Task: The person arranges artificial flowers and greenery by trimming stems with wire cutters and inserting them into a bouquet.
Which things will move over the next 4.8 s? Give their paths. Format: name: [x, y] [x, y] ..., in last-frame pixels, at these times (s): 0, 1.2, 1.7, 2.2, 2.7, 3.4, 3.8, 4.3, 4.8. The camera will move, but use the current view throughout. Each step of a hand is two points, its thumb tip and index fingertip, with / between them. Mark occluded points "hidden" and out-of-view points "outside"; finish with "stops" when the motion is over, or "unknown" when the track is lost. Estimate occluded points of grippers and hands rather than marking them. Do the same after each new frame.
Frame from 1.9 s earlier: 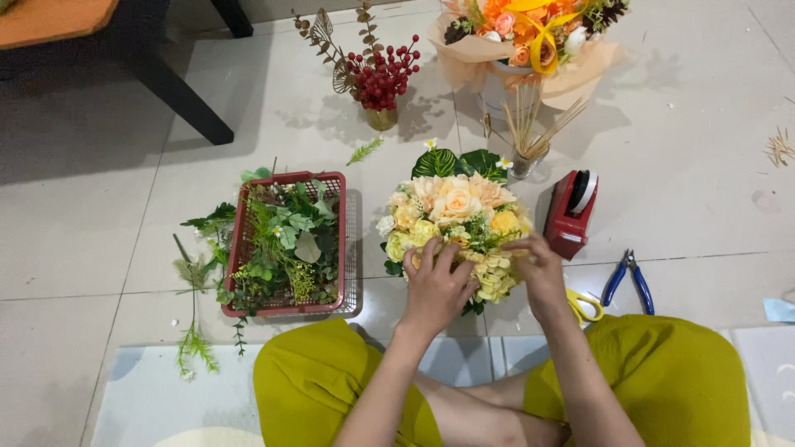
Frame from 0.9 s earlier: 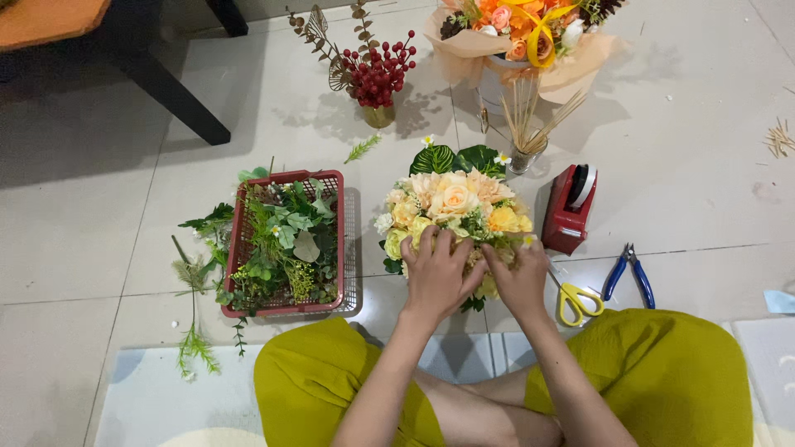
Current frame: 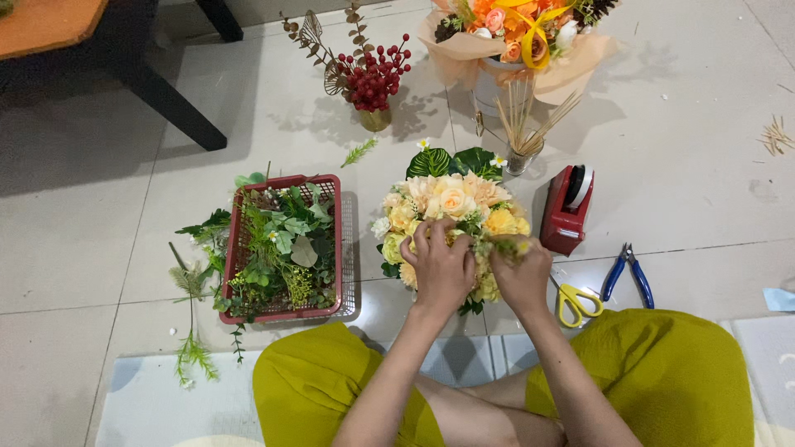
green sprig with small yellow-white flower: [507, 246] [498, 254] [515, 238] [507, 226] stops
left hand: [466, 252]/[470, 244] [460, 239]/[455, 236] [472, 252]/[456, 231] [445, 249]/[428, 221] [348, 236]/[363, 239] [328, 252]/[342, 249] [227, 306]/[233, 300] [292, 265]/[291, 258] [320, 193]/[312, 182]
right hand: [491, 241]/[497, 265] [471, 250]/[470, 241] [494, 250]/[512, 234] [510, 255]/[517, 232] [560, 248]/[550, 242] [578, 238]/[559, 235] [613, 270]/[602, 267] [602, 266]/[592, 263] [598, 276]/[592, 272]

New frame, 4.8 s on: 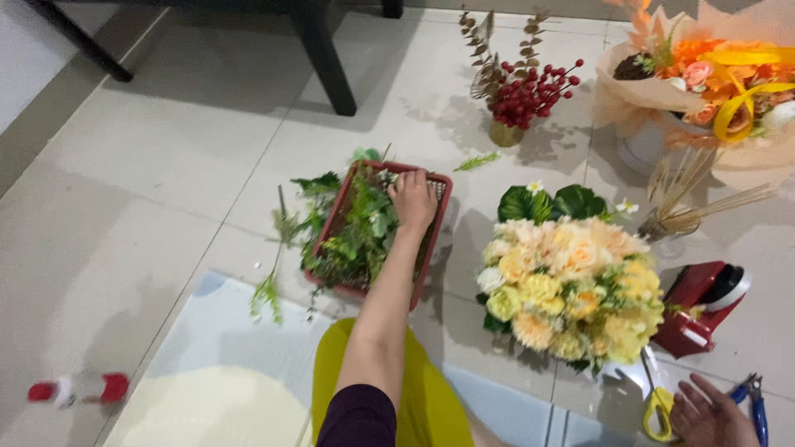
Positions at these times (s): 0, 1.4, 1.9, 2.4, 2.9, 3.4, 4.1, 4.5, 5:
feathery green sprig with white bud: [391, 183] [430, 184] [379, 218] [389, 215] stops
left hand: [431, 188]/[427, 175] [447, 194]/[445, 196] [400, 223]/[395, 223] [409, 220]/[403, 221] [410, 221]/[405, 222] [412, 219]/[406, 219] stops
right hand: [701, 384]/[693, 376] [703, 294]/[704, 289] [712, 211]/[708, 202] [699, 214]/[696, 212] [740, 206]/[740, 197] [763, 206]/[764, 193] [682, 223]/[666, 215] [676, 219]/[673, 217] [688, 203]/[680, 190]

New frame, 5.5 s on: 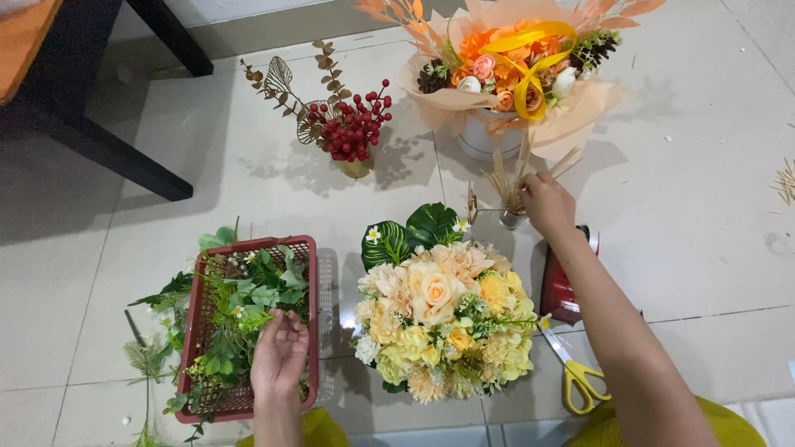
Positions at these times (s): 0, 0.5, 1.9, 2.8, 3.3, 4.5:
feathery green sprig with white bud: [252, 322] [255, 321] [364, 373] [366, 379] [345, 377] outside
wooden skewer: [522, 186] [564, 171] [450, 423] [448, 427] [450, 386] [505, 403]
left hand: [280, 315]/[274, 315] [285, 314]/[279, 313] [410, 401]/[395, 377] [415, 397]/[404, 392] [394, 379]/[383, 367] [516, 413]/[523, 399]
right hand: [524, 191]/[522, 189] [598, 159]/[608, 153] outside [477, 446]/[469, 442] [513, 422]/[511, 371] [550, 384]/[580, 349]

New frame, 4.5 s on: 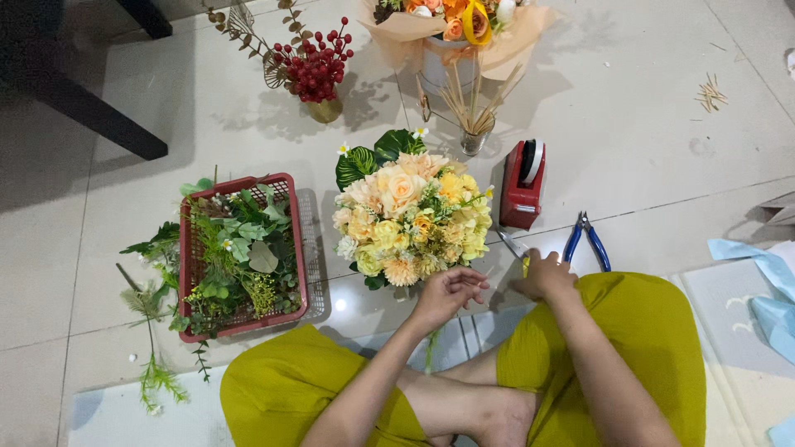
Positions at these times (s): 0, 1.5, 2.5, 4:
blue-handled wire cutters: [584, 236] [507, 281] [507, 282] [501, 282]
feathery green sprig with white bud: [432, 341] [472, 342] stops
wooden skewer: [470, 283] [490, 280] [489, 282] [485, 287]
right hand: [512, 281]/[537, 251] [501, 296]/[500, 273] [500, 296]/[498, 278] [495, 291]/[497, 297]

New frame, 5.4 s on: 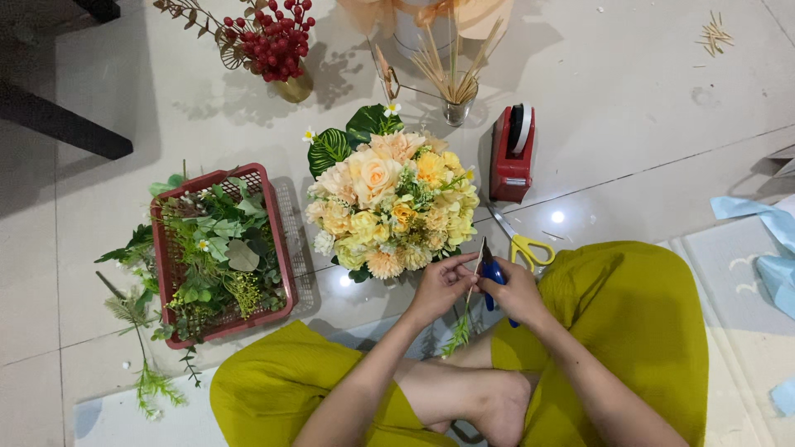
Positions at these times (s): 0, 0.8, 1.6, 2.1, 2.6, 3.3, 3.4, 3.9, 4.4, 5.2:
feathery green sprig with white bud: [458, 333] [458, 332] [459, 331] [458, 331] [458, 331] [456, 332] [452, 330] [447, 328] [445, 331] [443, 322]

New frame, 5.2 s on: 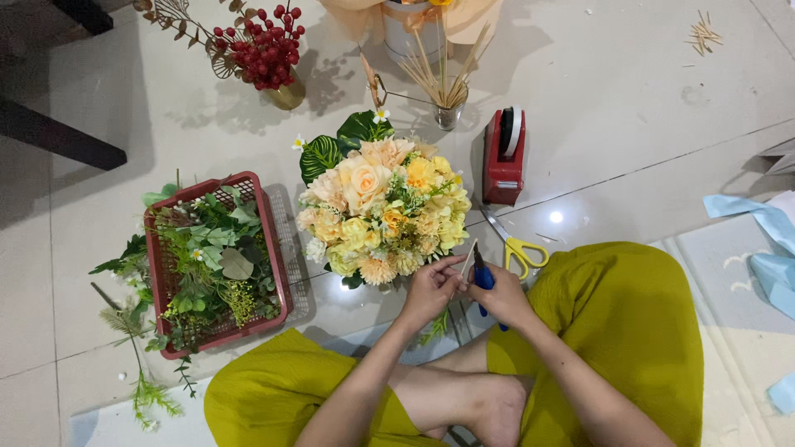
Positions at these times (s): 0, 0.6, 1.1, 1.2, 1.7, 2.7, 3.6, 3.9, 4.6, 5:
blue-handled wire cutters: [482, 273] [483, 272] [483, 269] [483, 270] [481, 270] [546, 247] stops
feathery green sprig with white bud: [437, 327] [447, 330] [446, 330] [445, 331] [446, 330] [288, 307] [391, 260] [404, 260] [389, 233] [284, 288]
wooden skewer: [468, 263] [469, 265] [469, 262] [468, 263] [467, 269] hidden [415, 300] [423, 307] [408, 293] hidden
left hand: [461, 279]/[467, 257] [463, 282]/[468, 261] [463, 281]/[468, 257] [463, 281]/[466, 256] [462, 282]/[467, 255] [364, 309]/[368, 310] [408, 284]/[414, 284] [416, 289]/[427, 293] [408, 278]/[412, 262] [326, 264]/[325, 255]
right hand: [468, 288]/[470, 282] [472, 279]/[474, 289] [472, 280]/[472, 281] [471, 281]/[470, 280] [470, 280]/[473, 283] [465, 266]/[462, 248] [424, 303]/[420, 306] [425, 308]/[424, 314] [417, 304]/[417, 304] [422, 301]/[432, 261]

